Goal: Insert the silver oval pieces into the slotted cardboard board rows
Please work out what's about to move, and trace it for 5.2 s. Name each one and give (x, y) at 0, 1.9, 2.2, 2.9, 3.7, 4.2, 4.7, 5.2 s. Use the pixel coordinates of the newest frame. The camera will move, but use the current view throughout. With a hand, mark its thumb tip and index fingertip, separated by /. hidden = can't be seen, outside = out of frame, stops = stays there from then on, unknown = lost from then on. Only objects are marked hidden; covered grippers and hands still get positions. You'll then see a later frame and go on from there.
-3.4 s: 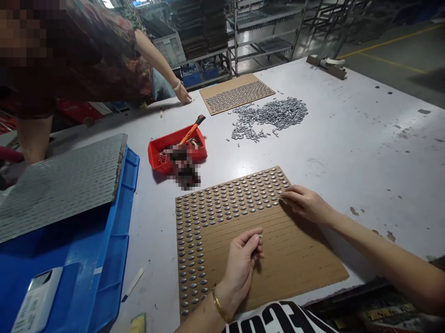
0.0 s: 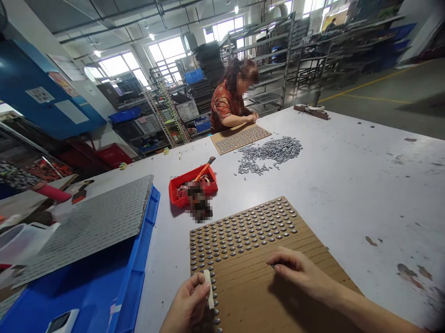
handful of silver oval pieces: hidden hidden hidden (273, 289) (278, 287) (272, 263) (277, 265) (279, 263)
silver oval piece: hidden hidden hidden hidden (283, 273) (289, 260) (302, 225) hidden
left hand: (211, 283)/(205, 291) (177, 211)/(178, 209) (210, 238)/(209, 235) (277, 267)/(281, 269) (282, 270)/(284, 269) (288, 260)/(284, 260) (292, 262)/(287, 260) (288, 258)/(288, 261)

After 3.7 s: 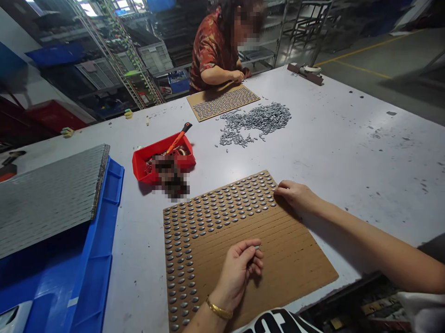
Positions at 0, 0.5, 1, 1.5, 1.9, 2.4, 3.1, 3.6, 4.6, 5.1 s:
handful of silver oval pieces: (252, 262) (248, 241) (253, 241) (255, 240) (257, 239) (258, 247) (258, 249) (258, 251) (257, 255) (247, 272)
silver oval piece: (258, 248) (264, 237) (280, 201) hidden hidden hidden hidden hidden hidden hidden
left hand: (257, 247)/(259, 244) (264, 238)/(259, 236) (267, 238)/(263, 235) (264, 235)/(264, 237) (240, 218)/(254, 222) (243, 221)/(258, 224) (248, 225)/(258, 232) (250, 229)/(259, 235) (250, 234)/(256, 237) (242, 245)/(245, 245)
right hand: (282, 194)/(273, 197) (276, 225)/(272, 223) (283, 202)/(279, 202) (282, 197)/(278, 200) (271, 231)/(262, 226) (264, 243)/(258, 245) (284, 212)/(277, 210) (285, 202)/(278, 204) (294, 212)/(289, 210) (256, 268)/(247, 267)

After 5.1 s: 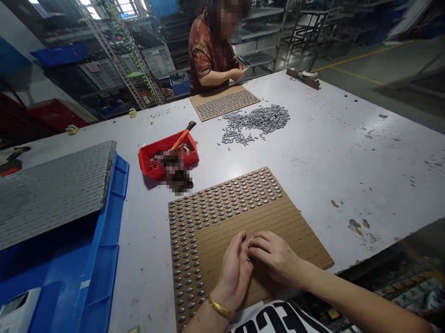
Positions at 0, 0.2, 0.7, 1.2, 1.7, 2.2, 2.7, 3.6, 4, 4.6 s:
handful of silver oval pieces: (249, 258) (245, 268) hidden hidden hidden hidden hidden hidden hidden hidden
left hand: (244, 234)/(247, 234) (241, 245)/(245, 244) (226, 278)/(226, 274) (160, 261)/(161, 256) (168, 259)/(172, 254) (165, 255)/(176, 252) (169, 254)/(184, 250) (169, 254)/(178, 248) (167, 255)/(176, 249) (167, 255)/(173, 250)
right hand: (256, 255)/(249, 255) (252, 261)/(246, 263) (231, 278)/(229, 279) (207, 241)/(202, 243) (207, 240)/(203, 242) (193, 269)/(184, 265) (201, 277)/(189, 283) (215, 238)/(208, 239) (218, 228)/(211, 227) (221, 235)/(213, 231)

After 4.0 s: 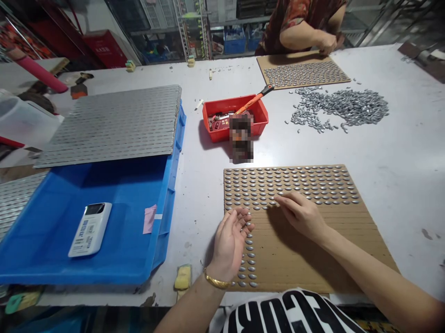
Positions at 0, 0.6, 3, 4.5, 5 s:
handful of silver oval pieces: hidden hidden hidden (239, 228) (228, 234)
left hand: (235, 213)/(241, 210) (236, 213)/(241, 210) (263, 169)/(264, 170) (234, 207)/(236, 210) (229, 217)/(232, 216)

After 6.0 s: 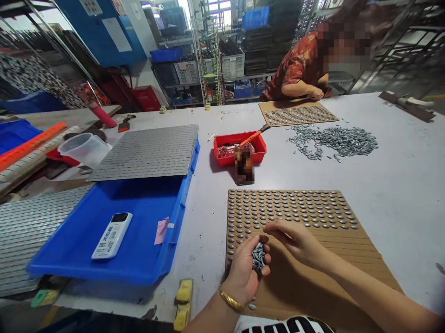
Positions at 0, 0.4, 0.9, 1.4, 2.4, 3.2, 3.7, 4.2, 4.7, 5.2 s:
handful of silver oval pieces: (258, 257) (256, 256) (243, 253) (250, 252) (267, 279) (264, 280) (260, 280) (262, 282) stops
silver oval piece: hidden hidden (247, 233) (255, 232) (285, 235) hidden hidden hidden hidden hidden
left hand: (258, 235)/(265, 239) (258, 233)/(261, 238) (244, 231)/(248, 236) (252, 229)/(252, 237) (268, 256)/(271, 262) (274, 263)/(272, 263) (272, 264)/(270, 262) (275, 266)/(274, 265) stops
right hand: (273, 233)/(265, 234) (265, 238)/(259, 240) (250, 181)/(241, 176) (263, 219)/(254, 211) (291, 241)/(287, 240) (272, 236)/(266, 237) (272, 237)/(264, 236) (265, 237)/(257, 234) (275, 230)/(267, 229) (268, 226)/(269, 229)

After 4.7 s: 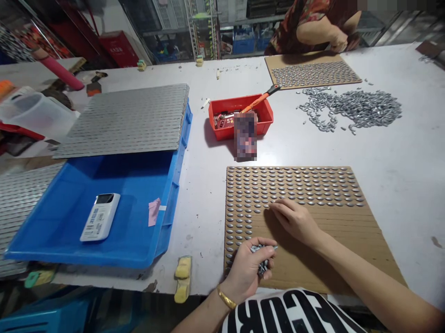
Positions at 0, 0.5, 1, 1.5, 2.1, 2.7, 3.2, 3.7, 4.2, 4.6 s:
handful of silver oval pieces: (262, 264) (263, 262) (259, 256) (235, 237) (228, 236) (258, 253) (264, 250) (262, 251) stops
silver oval piece: (275, 247) (277, 246) (273, 243) (246, 220) (238, 217) (275, 239) hidden hidden hidden hidden
left hand: (275, 248)/(272, 245) (276, 248)/(272, 243) (271, 244)/(269, 239) (243, 222)/(243, 217) (233, 218)/(235, 215) (274, 237)/(265, 236) (275, 232)/(271, 234) (265, 234)/(267, 230) (269, 236)/(269, 236) (270, 236)/(266, 235)
right hand: (276, 210)/(267, 208) (268, 205)/(268, 208) (271, 206)/(269, 210) (244, 149)/(247, 155) (228, 102)/(228, 107) (276, 240)/(269, 240) (282, 239)/(275, 240) (280, 220)/(275, 217) (269, 208)/(265, 210) (271, 207)/(266, 210)

